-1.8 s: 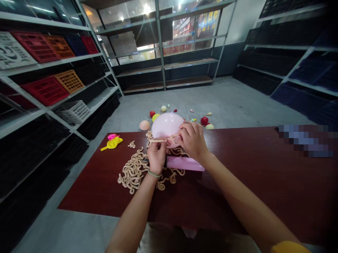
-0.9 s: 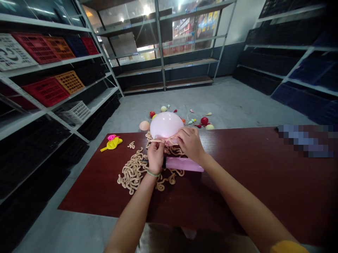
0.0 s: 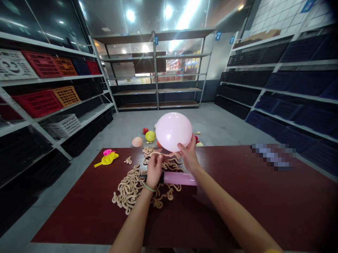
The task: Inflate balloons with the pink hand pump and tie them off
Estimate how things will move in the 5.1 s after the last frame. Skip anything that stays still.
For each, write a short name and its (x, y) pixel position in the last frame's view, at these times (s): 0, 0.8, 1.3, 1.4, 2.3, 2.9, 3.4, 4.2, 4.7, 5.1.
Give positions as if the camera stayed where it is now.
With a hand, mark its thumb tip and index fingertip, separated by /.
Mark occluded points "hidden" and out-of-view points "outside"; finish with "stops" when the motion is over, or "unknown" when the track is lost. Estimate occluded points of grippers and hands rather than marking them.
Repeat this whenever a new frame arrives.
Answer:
pale pink balloon: (174, 131) (176, 143) (176, 143) (176, 143) hidden hidden hidden hidden hidden hidden
yellow balloon with cartoon print: (109, 159) (109, 159) (109, 159) (109, 159) (112, 158) (162, 159) (175, 164) (164, 147) (140, 155) (134, 156)
pink hand pump: (176, 179) (176, 179) (176, 179) (176, 179) (176, 179) (176, 179) (176, 179) (176, 179) (170, 178) (175, 164)
left hand: (161, 156)/(162, 153) (154, 152)/(157, 153) (151, 151)/(153, 152) (140, 153)/(142, 153) (109, 162)/(111, 162) (155, 149)/(154, 152) (168, 157)/(169, 157) (170, 159)/(174, 161) (144, 152)/(144, 149) (140, 152)/(138, 150)
right hand: (178, 144)/(192, 131) (181, 157)/(178, 155) (171, 168)/(167, 167) (165, 169)/(161, 168) (130, 177)/(129, 177) (174, 159)/(171, 156) (179, 161)/(178, 162) (166, 139)/(165, 139) (174, 184)/(170, 172) (180, 172)/(179, 161)

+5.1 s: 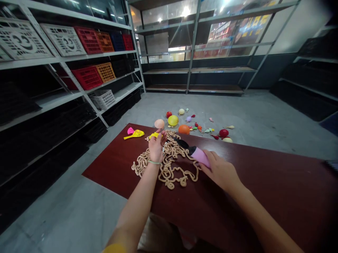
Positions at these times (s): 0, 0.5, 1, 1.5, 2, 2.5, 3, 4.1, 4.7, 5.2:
yellow balloon with cartoon print: (155, 136) (156, 140) (163, 143) (167, 137) (136, 137) (155, 124) (133, 129) (139, 126) (152, 119) (137, 135)
pink hand pump: (196, 154) (194, 155) (195, 155) (194, 155) (189, 156) (189, 157) (192, 154) (195, 154) (196, 154) (200, 154)
left hand: (160, 133)/(159, 131) (166, 135)/(167, 133) (172, 134)/(176, 137) (167, 130)/(176, 133) (140, 130)/(146, 133) (168, 132)/(172, 138) (157, 130)/(161, 130) (154, 131)/(158, 135) (169, 132)/(172, 138) (157, 132)/(158, 136)
right hand: (200, 163)/(201, 152) (199, 163)/(199, 151) (197, 163)/(198, 149) (196, 164)/(198, 151) (196, 164)/(197, 151) (194, 165)/(196, 151) (200, 163)/(202, 150) (202, 163)/(203, 150) (198, 162)/(201, 150) (205, 162)/(206, 150)

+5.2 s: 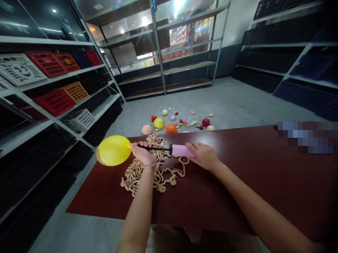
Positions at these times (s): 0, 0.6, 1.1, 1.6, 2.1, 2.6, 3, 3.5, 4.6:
yellow balloon with cartoon print: (114, 150) (115, 154) (127, 142) (125, 141) (109, 148) (131, 136) (112, 150) (113, 140) (125, 142)
pink hand pump: (178, 150) (182, 148) (181, 148) (176, 150) (185, 147) (177, 149) (171, 153) (185, 154) (175, 157)
left hand: (136, 142)/(138, 144) (135, 143)/(137, 145) (146, 140)/(149, 142) (149, 140)/(153, 144) (137, 142)/(139, 145) (142, 139)/(145, 142) (139, 139)/(141, 143) (136, 137)/(140, 141) (147, 136)/(150, 139)
right hand: (187, 156)/(186, 145) (194, 151)/(194, 143) (192, 152)/(190, 143) (186, 156)/(183, 144) (199, 149)/(197, 141) (187, 156)/(186, 145) (180, 161)/(177, 147) (196, 161)/(188, 151) (179, 163)/(173, 150)

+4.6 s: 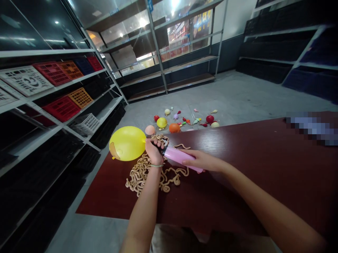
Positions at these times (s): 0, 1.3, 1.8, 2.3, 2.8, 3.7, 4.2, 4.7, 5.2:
yellow balloon with cartoon print: (127, 143) hidden (113, 145) (125, 143) (112, 157) (115, 156) (113, 141) (117, 142) (115, 162)
pink hand pump: (178, 156) (182, 146) (191, 143) (180, 148) (187, 146) (186, 145) (185, 144) (176, 149) (188, 143)
right hand: (182, 163)/(175, 150) (197, 148)/(193, 140) (206, 144)/(200, 136) (193, 151)/(187, 141) (204, 146)/(200, 138) (203, 146)/(197, 137) (203, 145)/(196, 136) (192, 152)/(183, 141) (208, 142)/(201, 133)

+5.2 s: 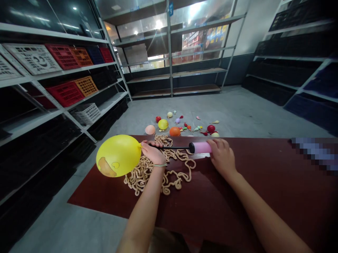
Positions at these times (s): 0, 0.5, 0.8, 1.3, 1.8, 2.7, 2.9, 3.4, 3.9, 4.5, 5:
yellow balloon with cartoon print: (119, 155) (124, 137) (122, 148) (125, 136) (127, 142) (130, 142) (129, 140) (120, 146) (111, 152) (124, 138) (126, 132)
pink hand pump: (195, 148) (186, 149) (193, 148) (186, 150) (183, 152) (182, 153) (187, 150) (182, 152) (190, 148) (189, 147) (185, 151)
left hand: (145, 142)/(148, 142) (151, 140)/(154, 141) (145, 142)/(147, 142) (150, 139)/(153, 141) (151, 142)/(156, 144) (153, 141)/(158, 144) (147, 141)/(152, 143) unknown
right hand: (214, 150)/(208, 140) (204, 153)/(197, 143) (211, 151)/(207, 141) (204, 154)/(197, 143) (198, 157)/(192, 146) (196, 158)/(190, 146) (204, 152)/(198, 143) (196, 157)/(190, 146) (209, 152)/(203, 142) (208, 149)/(202, 141) (198, 158)/(192, 147)

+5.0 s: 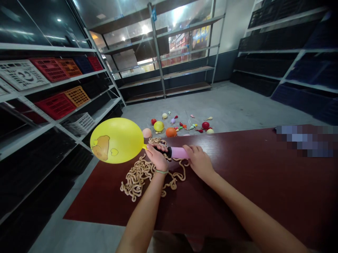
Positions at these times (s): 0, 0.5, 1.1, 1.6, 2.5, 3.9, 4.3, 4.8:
yellow balloon with cartoon print: (117, 141) (106, 165) (102, 158) (118, 147) (117, 152) (179, 121) (184, 136) (197, 134)
pink hand pump: (177, 153) (177, 154) (181, 149) (176, 152) (180, 152) (173, 167) (179, 168) (179, 168)
left hand: (147, 143)/(153, 146) (134, 148)/(140, 150) (128, 148)/(134, 149) (140, 146)/(145, 147) (133, 145)/(140, 146) (170, 151)/(170, 157) (179, 158)/(177, 161) (183, 160)/(180, 163)
right hand: (190, 157)/(184, 147) (194, 156)/(189, 145) (200, 150)/(193, 142) (192, 154)/(184, 145) (192, 154)/(185, 143) (188, 161)/(181, 156) (185, 159)/(174, 153) (189, 155)/(181, 151)

